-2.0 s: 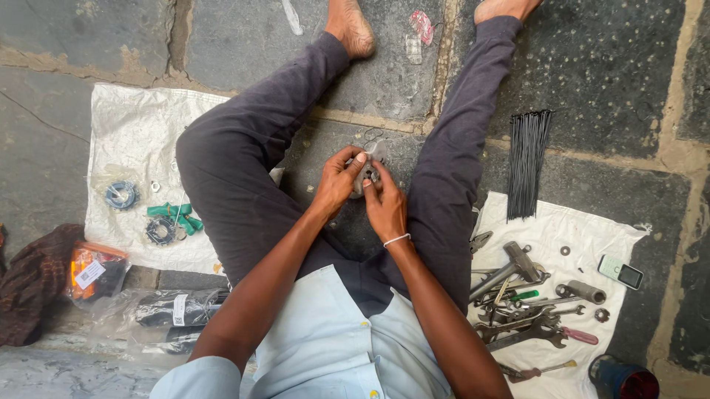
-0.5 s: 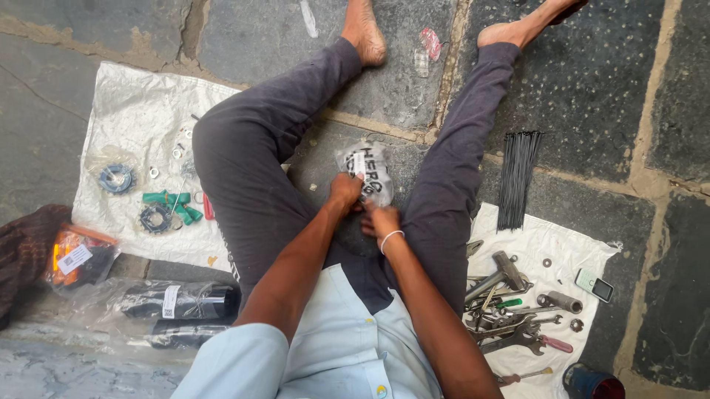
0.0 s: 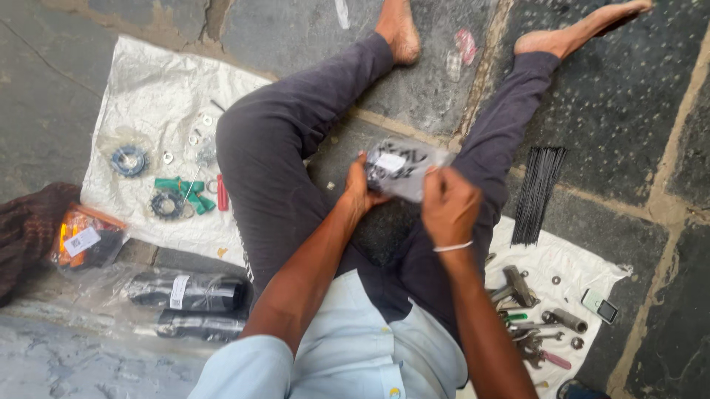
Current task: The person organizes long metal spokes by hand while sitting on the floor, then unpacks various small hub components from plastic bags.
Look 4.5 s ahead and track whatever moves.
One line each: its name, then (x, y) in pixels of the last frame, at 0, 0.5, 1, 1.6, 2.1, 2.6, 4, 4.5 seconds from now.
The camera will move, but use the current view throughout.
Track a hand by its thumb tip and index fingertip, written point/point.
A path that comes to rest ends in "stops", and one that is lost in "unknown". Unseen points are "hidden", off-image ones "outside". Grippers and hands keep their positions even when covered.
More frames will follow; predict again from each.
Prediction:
printed HERO plastic bag: (404, 170) (525, 160) (372, 182) hidden hidden hidden hidden hidden
small clear plastic bag: hidden (408, 188) (408, 186) (409, 183) (413, 184) (420, 204) (411, 181) (491, 175)
black bicycle hub with label: hidden (409, 194) (409, 190) (410, 185) (415, 184) (434, 197) (404, 177) (376, 181)
left hand: (362, 135)/(387, 150) (388, 157)/(385, 167) (348, 130)/(344, 105) (393, 80)/(369, 34) (396, 197)/(399, 178) (412, 192)/(410, 189) (349, 135)/(379, 140) (386, 173)/(382, 157)
right hand: (427, 162)/(430, 180) (513, 179)/(515, 192) (455, 206)/(457, 195) (399, 194)/(413, 183) (426, 169)/(419, 167) (434, 158)/(412, 163) (430, 196)/(432, 201) (496, 200)/(500, 205)

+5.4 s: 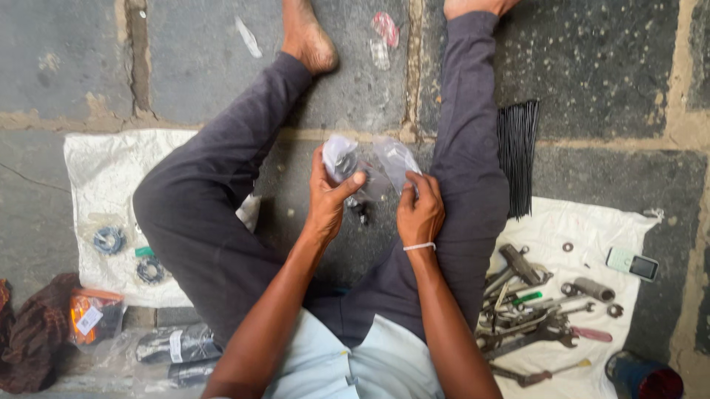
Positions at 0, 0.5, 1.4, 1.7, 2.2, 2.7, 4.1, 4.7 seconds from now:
printed HERO plastic bag: (248, 211) (248, 211) (248, 211) (248, 211) (248, 211) (91, 211) (321, 210) (312, 230)
small clear plastic bag: (341, 157) (311, 149) hidden hidden hidden hidden hidden hidden
black bicycle hub with label: (344, 164) (362, 176) (389, 195) stops
left hand: (364, 172)/(343, 139) (322, 130)/(327, 131) outside (221, 246)/(193, 240) (280, 244)/(264, 235) (44, 272)/(94, 248) (292, 170)/(309, 180) (313, 184)/(314, 195)
right hand: (409, 184)/(409, 172) (403, 179)/(401, 168) (490, 208)/(490, 196) (525, 175)/(526, 167) (536, 199)/(537, 192) (400, 192)/(402, 173) (315, 233)/(330, 201) (306, 253)/(311, 233)

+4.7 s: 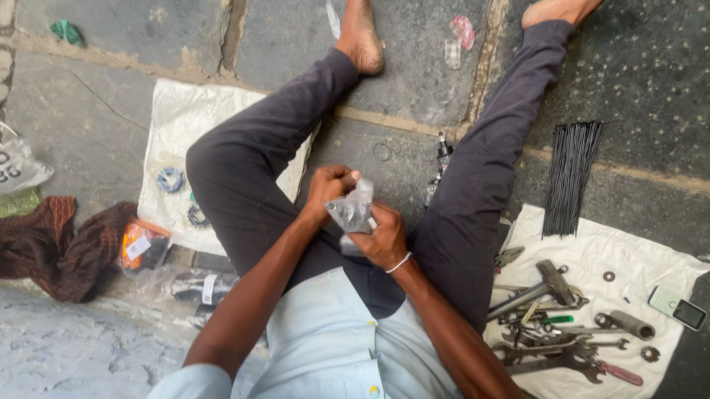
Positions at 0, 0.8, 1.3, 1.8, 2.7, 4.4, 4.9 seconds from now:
printed HERO plastic bag: (353, 208) (382, 192) (382, 177) (385, 166) (371, 183) hidden hidden
small clear plastic bag: hidden hidden hidden hidden hidden (386, 161) (380, 179)
black bicycle hub with label: hidden hidden hidden hidden hidden (409, 160) (384, 185)
left hand: (362, 166)/(360, 177) (372, 184)/(371, 183) (387, 183)/(381, 185) (376, 163)/(371, 163) (378, 160)/(377, 156) (403, 32)/outside (398, 161)/(390, 147)
right hand: (345, 227)/(353, 210) (364, 208)/(369, 174) (392, 194)/(400, 174) (388, 177)/(393, 176) (393, 179)/(396, 173) (374, 172)/(379, 154) (380, 178)/(383, 168)

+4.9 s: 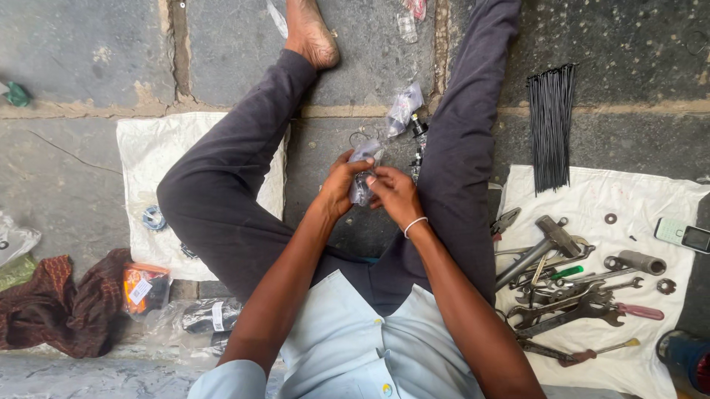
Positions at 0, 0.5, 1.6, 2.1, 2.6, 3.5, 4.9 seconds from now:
small clear plastic bag: (363, 172) (370, 175) (333, 205) hidden hidden hidden hidden
small clear plastic bag: (403, 109) (405, 105) (385, 129) hidden hidden hidden hidden
black bicycle hub with label: (362, 181) (358, 184) (348, 183) (348, 183) (323, 199) (339, 196) (329, 190)
black bicycle hub with label: (401, 113) (403, 109) (385, 113) stops
left hand: (376, 150)/(367, 137) (359, 189)/(363, 169) (338, 135)/(308, 104) unknown
right hand: (362, 171)/(364, 160) (391, 140)/(390, 110) (453, 89)/(430, 93) (396, 178)/(394, 176) (450, 140)/(447, 138) (395, 202)/(397, 192) (414, 178)/(405, 179)

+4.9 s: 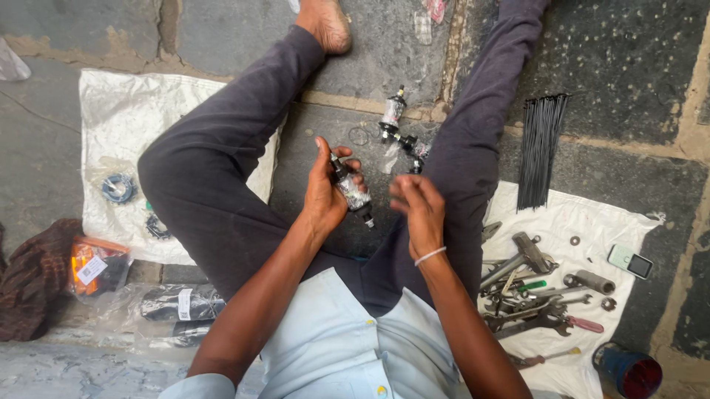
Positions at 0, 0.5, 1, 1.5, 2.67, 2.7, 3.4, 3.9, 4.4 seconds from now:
black bicycle hub with label: (417, 147) (417, 147) (417, 147) (419, 159) (349, 163) (349, 164) (349, 161) (335, 175) (347, 181)
black bicycle hub with label: (352, 190) (350, 172) (355, 162) (336, 173) (344, 142) stops
left hand: outside (311, 132)/(335, 137) (320, 120)/(342, 129) (341, 146)/(323, 146) (306, 125)/(335, 134) (306, 125)/(336, 135) (308, 120)/(338, 131) (307, 137)/(321, 150) (329, 146)/(339, 148)
right hand: (407, 181)/(397, 180) (371, 198)/(370, 197) (374, 188)/(369, 208) (416, 167)/(430, 142) (382, 186)/(374, 189) (380, 185)/(376, 187) (376, 187)/(363, 208) (558, 138)/(556, 140) (535, 141)/(543, 148)

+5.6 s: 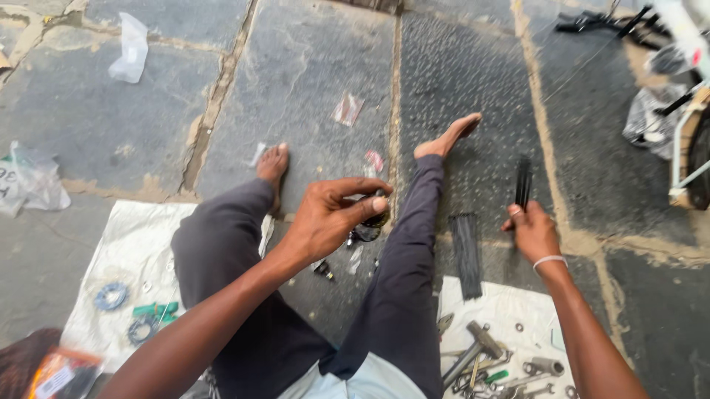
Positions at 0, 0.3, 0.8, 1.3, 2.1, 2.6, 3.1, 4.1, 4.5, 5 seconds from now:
black bicycle hub with label: (372, 213) (393, 208) (402, 209) (404, 209) (400, 210) (401, 214) (407, 218) (419, 211) (421, 212) (438, 260)
bunch of black spokes: (521, 194) (562, 206) (524, 182) (492, 171) (492, 210) (497, 220) (491, 229) (462, 186) (453, 200) (460, 243)
left hand: (382, 204)/(389, 190) (407, 197)/(414, 184) (423, 208)/(427, 191) (429, 212)/(432, 194) (415, 202)/(424, 186) (414, 200)/(425, 186) (420, 206)/(430, 191) (434, 203)/(436, 187) (437, 201)/(438, 186) (447, 244)/(447, 233)
right hand: (510, 202)/(511, 213) (540, 210)/(540, 206) (543, 181)/(560, 175) (525, 170)/(536, 163) (516, 207)/(528, 209) (523, 218)/(535, 219) (526, 229)/(543, 234) (460, 206)/(457, 201) (450, 223)/(453, 225) (447, 251)/(438, 255)

